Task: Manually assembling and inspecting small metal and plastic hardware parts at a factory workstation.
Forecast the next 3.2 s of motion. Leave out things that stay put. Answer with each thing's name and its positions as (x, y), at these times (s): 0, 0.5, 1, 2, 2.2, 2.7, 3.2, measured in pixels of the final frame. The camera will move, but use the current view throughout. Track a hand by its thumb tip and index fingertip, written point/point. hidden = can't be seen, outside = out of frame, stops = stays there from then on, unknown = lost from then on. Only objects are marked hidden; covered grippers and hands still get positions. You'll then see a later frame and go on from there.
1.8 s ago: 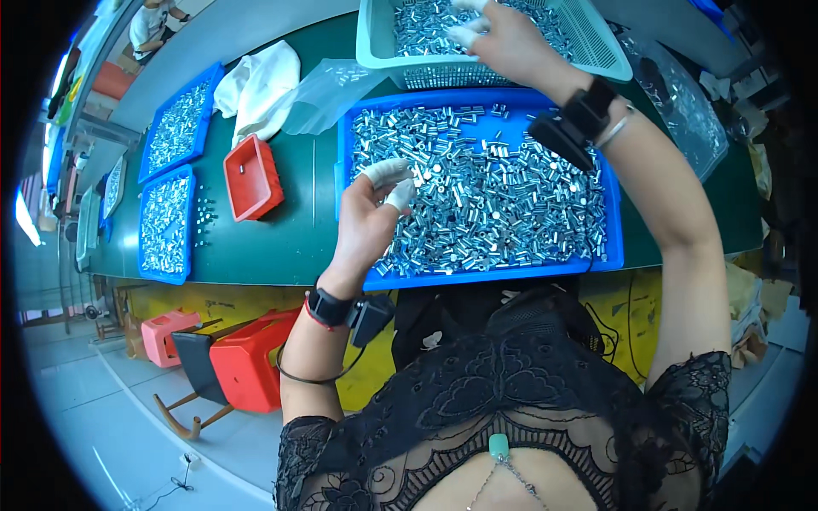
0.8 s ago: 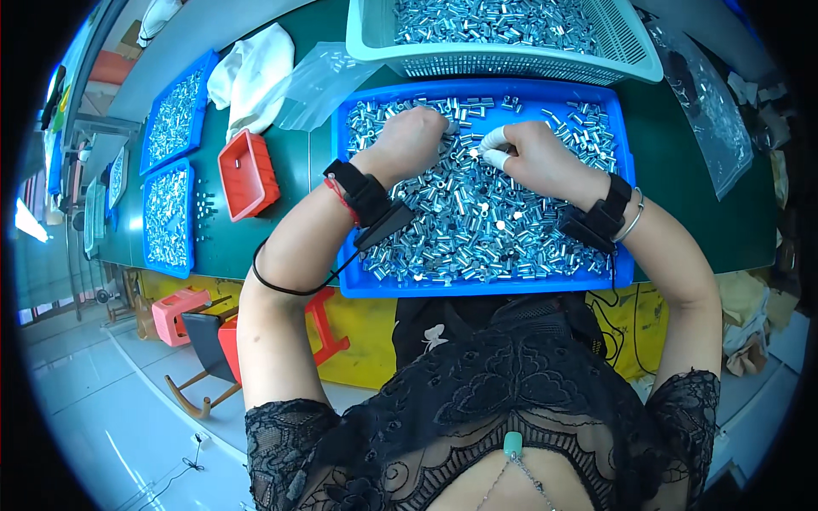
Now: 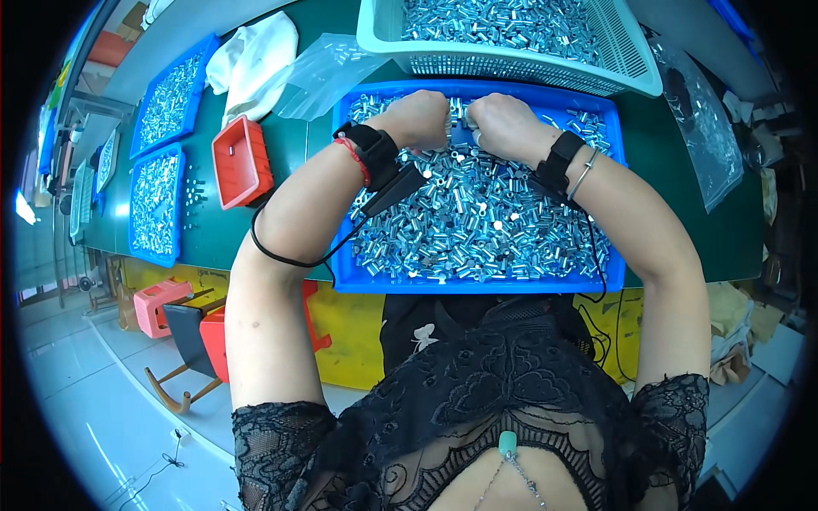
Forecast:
bunch of small silver metal sleeves: hidden hidden hidden (451, 125) (433, 110) hidden hidden
left hand: (430, 143)/(432, 139) (435, 137)/(442, 128) (424, 134)/(427, 126) (436, 135)/(446, 119) (422, 119)/(428, 104) (406, 157)/(405, 148) (407, 167)/(405, 153)
right hand: (486, 129)/(482, 127) (498, 129)/(496, 124) (464, 137)/(464, 129) (456, 120)/(459, 140) (446, 105)/(451, 120) (436, 132)/(437, 131) (499, 111)/(489, 96)

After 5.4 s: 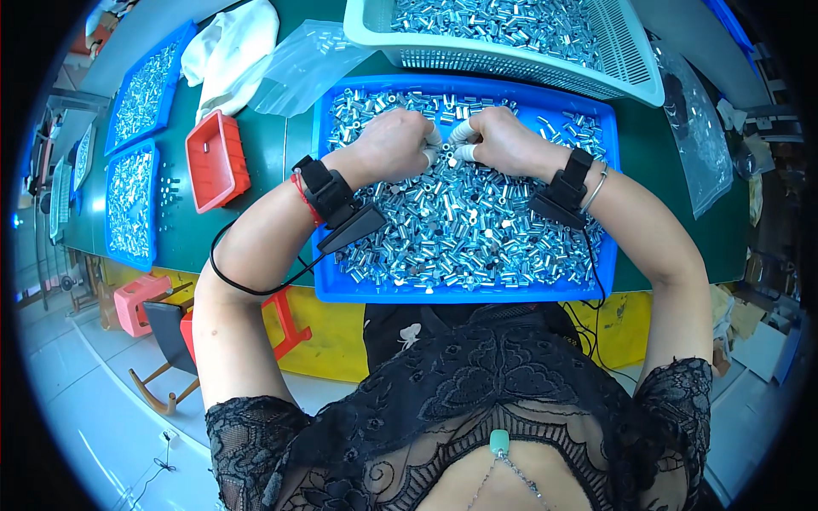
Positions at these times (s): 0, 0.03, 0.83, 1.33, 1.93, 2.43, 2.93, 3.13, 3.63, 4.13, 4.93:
bunch of small silver metal sleeves: hidden hidden (440, 133) (453, 172) (449, 259) (446, 275) (437, 279) stops
left hand: (423, 152)/(428, 146) (424, 153)/(427, 146) (423, 146)/(427, 134) (437, 183)/(439, 160) (439, 270)/(444, 246) (438, 281)/(436, 262) (431, 284)/(426, 266) (428, 282)/(423, 265) (426, 281)/(421, 262) unknown
right hand: (461, 155)/(453, 144) (461, 155)/(453, 144) (452, 143)/(444, 131) (466, 187)/(455, 164) (464, 271)/(455, 245) (458, 284)/(452, 262) (447, 288)/(440, 267) (444, 287)/(436, 265) stops

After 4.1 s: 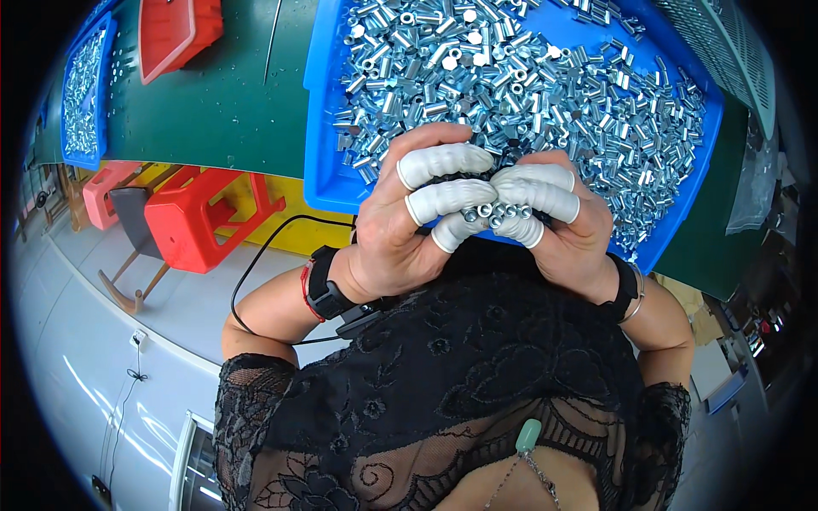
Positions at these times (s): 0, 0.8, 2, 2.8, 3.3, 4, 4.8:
bunch of small silver metal sleeves: (496, 212) (497, 211) (495, 211) (516, 240) (539, 213) (621, 111) hidden
right hand: (496, 227)/(502, 191) (497, 226)/(503, 189) (494, 237)/(507, 202) (512, 256)/(529, 229) (537, 219)/(537, 186) (652, 72)/(629, 63) (610, 15)/(603, 5)

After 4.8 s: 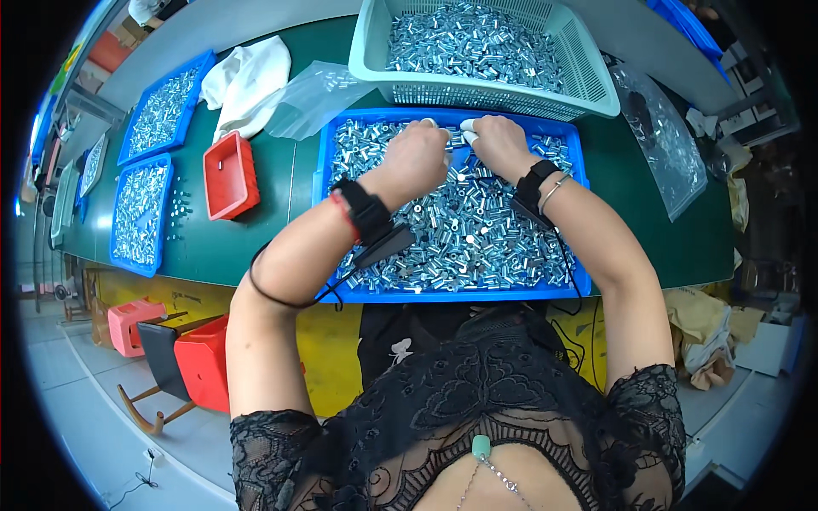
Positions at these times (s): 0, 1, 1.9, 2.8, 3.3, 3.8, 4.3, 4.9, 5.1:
bunch of small silver metal sleeves: hidden hidden hidden (381, 204) (434, 218) (434, 234) (435, 231) (431, 243) (443, 247)
left hand: (445, 158)/(442, 147) (451, 151)/(444, 142) (430, 157)/(425, 156) (389, 206)/(396, 198) (427, 227)/(432, 212) (431, 240)/(434, 227) (425, 237)/(426, 219) (422, 248)/(422, 229) (434, 252)/(433, 233)
right hand: (474, 134)/(469, 130) (489, 144)/(488, 142) (463, 148)/(468, 145) (472, 155)/(467, 149) (454, 231)/(444, 214) (453, 247)/(444, 228) (441, 244)/(432, 226) (442, 253)/(433, 237) (455, 256)/(446, 238)

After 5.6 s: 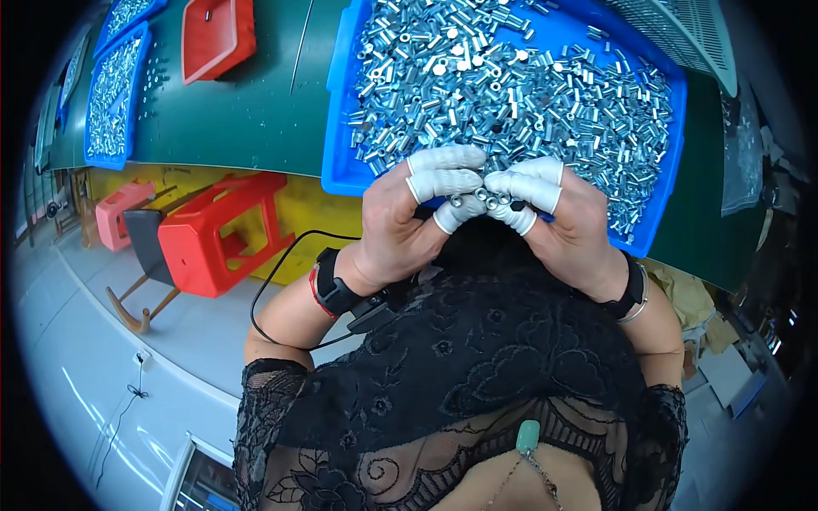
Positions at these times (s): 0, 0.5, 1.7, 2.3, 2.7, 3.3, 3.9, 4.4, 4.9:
bunch of small silver metal sleeves: (481, 198) (464, 202) (470, 196) (476, 166) (512, 159) (512, 160) (506, 166) (506, 160) (511, 89)
left hand: (478, 205)/(479, 179) (458, 205)/(457, 182) (455, 197)/(459, 176) (472, 181)/(479, 146) (482, 159)/(503, 143) (516, 163)/(521, 151) (507, 171)/(509, 153) (507, 165)/(511, 152) (523, 66)/(529, 89)
right hand: (504, 208)/(495, 181) (486, 212)/(475, 184) (481, 211)/(475, 182) (496, 187)/(492, 156) (522, 182)/(507, 142) (539, 142)/(515, 159) (518, 147)/(505, 178) (513, 144)/(504, 180) (563, 86)/(553, 117)

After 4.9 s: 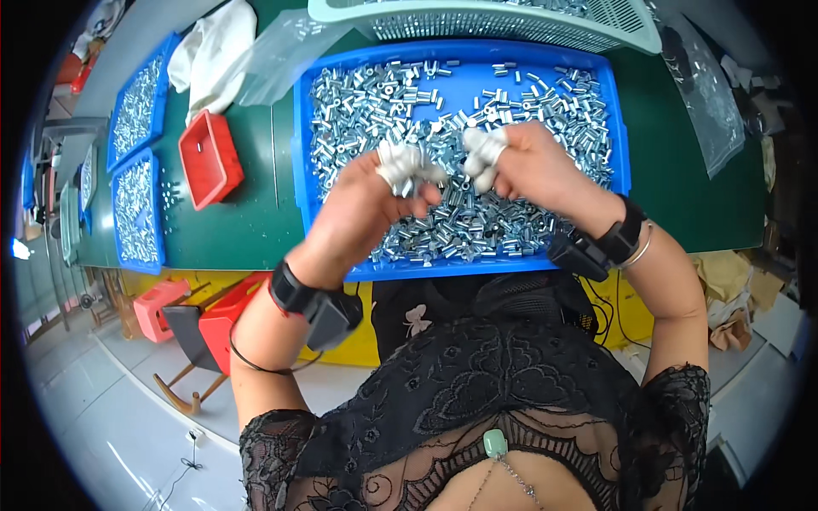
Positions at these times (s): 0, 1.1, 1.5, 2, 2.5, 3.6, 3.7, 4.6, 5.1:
bunch of small silver metal sleeves: hidden hidden hidden hidden hidden hidden hidden (498, 139) (444, 219)
left hand: (415, 149)/(434, 163) (467, 89)/(473, 86) (461, 85)/(462, 83) (470, 94)/(472, 87) (466, 90)/(472, 82) (474, 87)/(483, 85) (481, 88)/(490, 85) (473, 155)/(477, 134) (437, 232)/(434, 211)
right hand: (466, 144)/(473, 173) (512, 94)/(502, 89) (508, 93)/(507, 84) (517, 82)/(519, 75) (510, 93)/(498, 89) (516, 80)/(510, 78) (521, 80)/(515, 78) (507, 154)/(490, 133) (461, 229)/(450, 204)

